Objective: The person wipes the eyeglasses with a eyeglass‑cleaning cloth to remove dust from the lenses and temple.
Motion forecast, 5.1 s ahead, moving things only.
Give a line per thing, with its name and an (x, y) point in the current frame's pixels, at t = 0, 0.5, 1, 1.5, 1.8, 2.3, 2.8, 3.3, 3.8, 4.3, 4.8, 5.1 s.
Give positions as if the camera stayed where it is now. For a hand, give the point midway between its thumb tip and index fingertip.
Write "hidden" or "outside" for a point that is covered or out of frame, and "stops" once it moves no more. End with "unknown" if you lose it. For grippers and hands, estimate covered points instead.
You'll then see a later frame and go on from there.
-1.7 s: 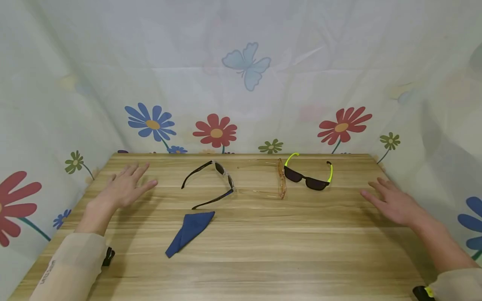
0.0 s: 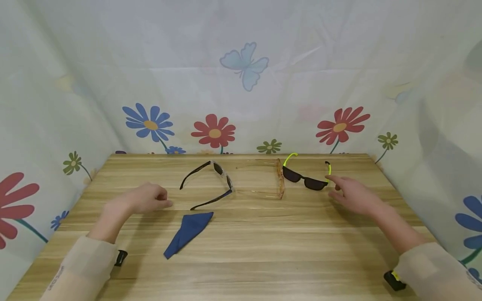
black sunglasses with neon yellow temples: (304, 177) (304, 177) (304, 179) (306, 174) (306, 174) (304, 174) (305, 172) (303, 168) (288, 166) (268, 170) (257, 176) (252, 179)
blue cleaning cloth: (188, 231) (188, 231) (189, 231) (189, 231) (189, 232) (189, 231) (191, 229) (205, 220) (217, 202) (230, 193) (241, 187) (247, 184)
left hand: (174, 203) (186, 218) (195, 228) (197, 233) (196, 233) (195, 233) (192, 231) (205, 221) (217, 206) (230, 196) (240, 193) (246, 193)
right hand: (328, 185) (324, 184) (324, 187) (323, 188) (321, 186) (321, 185) (322, 184) (322, 182) (308, 181) (291, 183) (281, 188) (274, 190)

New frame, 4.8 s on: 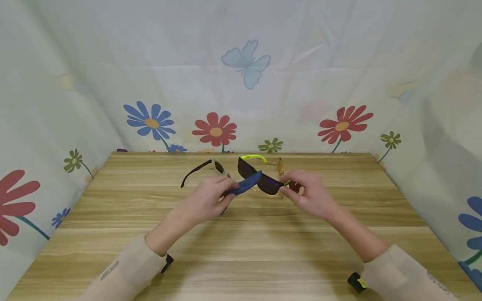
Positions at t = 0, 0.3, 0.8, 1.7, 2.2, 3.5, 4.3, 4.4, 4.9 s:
black sunglasses with neon yellow temples: (258, 175) (253, 179) (246, 180) stops
blue cleaning cloth: (242, 186) (247, 184) (249, 184) (251, 190) (242, 189) (250, 189) (248, 189) (250, 191) (251, 196)
left hand: (241, 193) (246, 193) (249, 192) (258, 194) (249, 191) (256, 192) (252, 189) (254, 190) (258, 194)
right hand: (282, 187) (275, 190) (269, 191) (264, 192) (269, 189) (266, 188) (268, 189) (266, 189) (264, 190)

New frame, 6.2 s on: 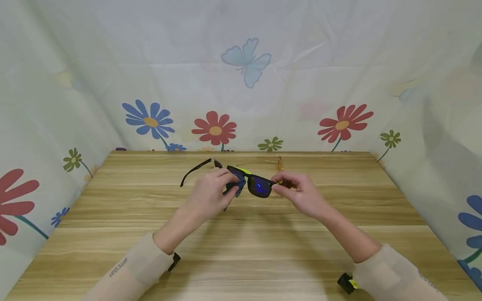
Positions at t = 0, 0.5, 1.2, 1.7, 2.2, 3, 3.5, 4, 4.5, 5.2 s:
black sunglasses with neon yellow temples: (249, 178) (252, 179) (249, 180) (249, 181) (252, 182) (250, 180) (250, 180) (253, 179) (253, 183) (253, 188)
blue cleaning cloth: (236, 186) (230, 183) (236, 185) (236, 185) (228, 184) (237, 185) (237, 186) (227, 188) (221, 186) (217, 181)
left hand: (243, 185) (236, 180) (242, 183) (242, 182) (233, 179) (243, 182) (242, 183) (233, 182) (226, 179) (221, 173)

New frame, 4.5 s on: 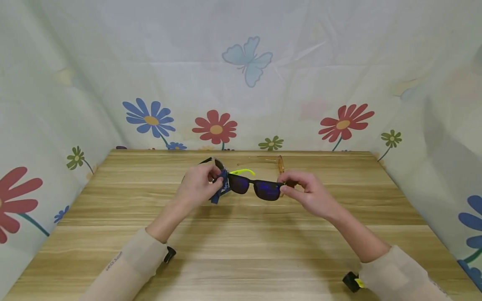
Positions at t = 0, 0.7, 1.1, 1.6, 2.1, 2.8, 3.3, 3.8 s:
black sunglasses with neon yellow temples: (253, 182) (253, 187) (251, 191) (251, 194) (248, 195) (246, 196) (245, 193) (247, 189)
right hand: (281, 187) (279, 193) (278, 194) (277, 196) (273, 198) (269, 199) (266, 195) (266, 190)

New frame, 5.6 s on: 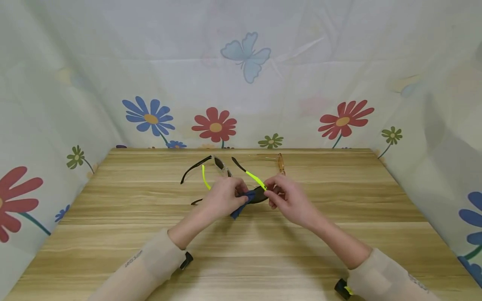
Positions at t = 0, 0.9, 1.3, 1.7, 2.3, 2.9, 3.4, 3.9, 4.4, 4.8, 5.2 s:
black sunglasses with neon yellow temples: (243, 198) (237, 201) (234, 207) (235, 205) (234, 209) (235, 210) (235, 205) (234, 206) (237, 203) (244, 197) (247, 196)
right hand: (267, 190) (263, 193) (262, 198) (261, 197) (260, 196) (261, 197) (261, 196) (260, 197) (260, 197) (266, 190) (268, 189)

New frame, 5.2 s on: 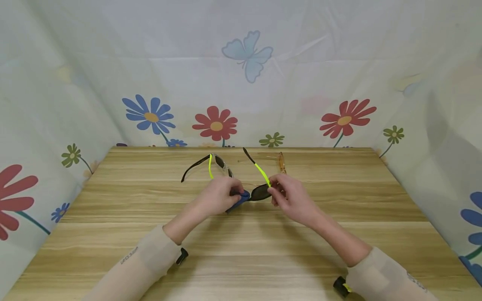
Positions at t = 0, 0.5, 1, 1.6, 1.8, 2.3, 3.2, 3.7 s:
left hand: (246, 195) (241, 193) (239, 195) (237, 195) (236, 195) (240, 195) (243, 198) (237, 199)
right hand: (270, 188) (270, 189) (266, 191) (263, 192) stops

